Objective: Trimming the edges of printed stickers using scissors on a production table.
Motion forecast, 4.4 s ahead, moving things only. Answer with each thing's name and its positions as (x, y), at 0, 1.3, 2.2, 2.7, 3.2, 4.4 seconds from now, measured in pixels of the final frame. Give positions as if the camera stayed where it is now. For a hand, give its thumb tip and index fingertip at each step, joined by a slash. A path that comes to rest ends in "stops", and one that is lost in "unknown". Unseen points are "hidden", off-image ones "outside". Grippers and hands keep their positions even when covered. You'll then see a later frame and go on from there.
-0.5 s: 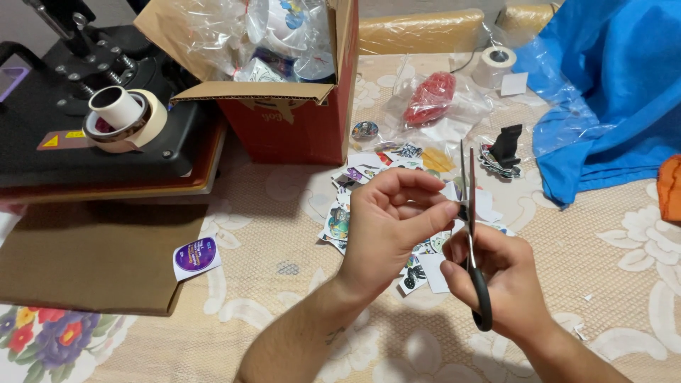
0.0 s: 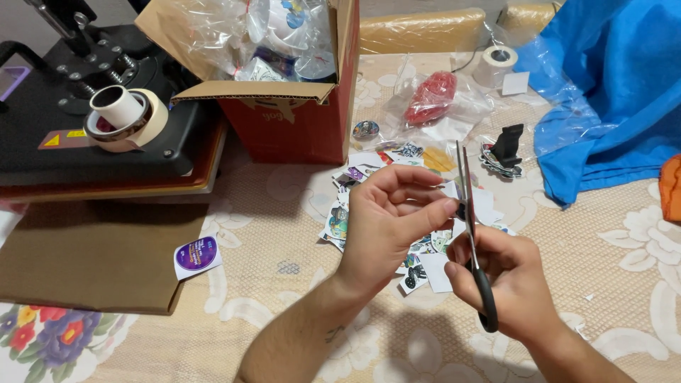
black-handled scissors: (472, 240) (478, 239) (477, 240) (475, 240) (474, 237) (553, 260)
small dark printed sticker: (460, 210) (467, 206) (463, 205) (460, 202) (460, 201) (482, 178)
left hand: (452, 207)/(437, 184) (460, 208)/(463, 206) (460, 207)/(461, 199) (454, 201)/(458, 198) (456, 201)/(458, 199) (484, 180)/(483, 177)
right hand: (446, 266)/(461, 269) (445, 262)/(465, 265) (451, 265)/(464, 269) (449, 266)/(464, 273) (448, 263)/(463, 270) (534, 277)/(563, 280)

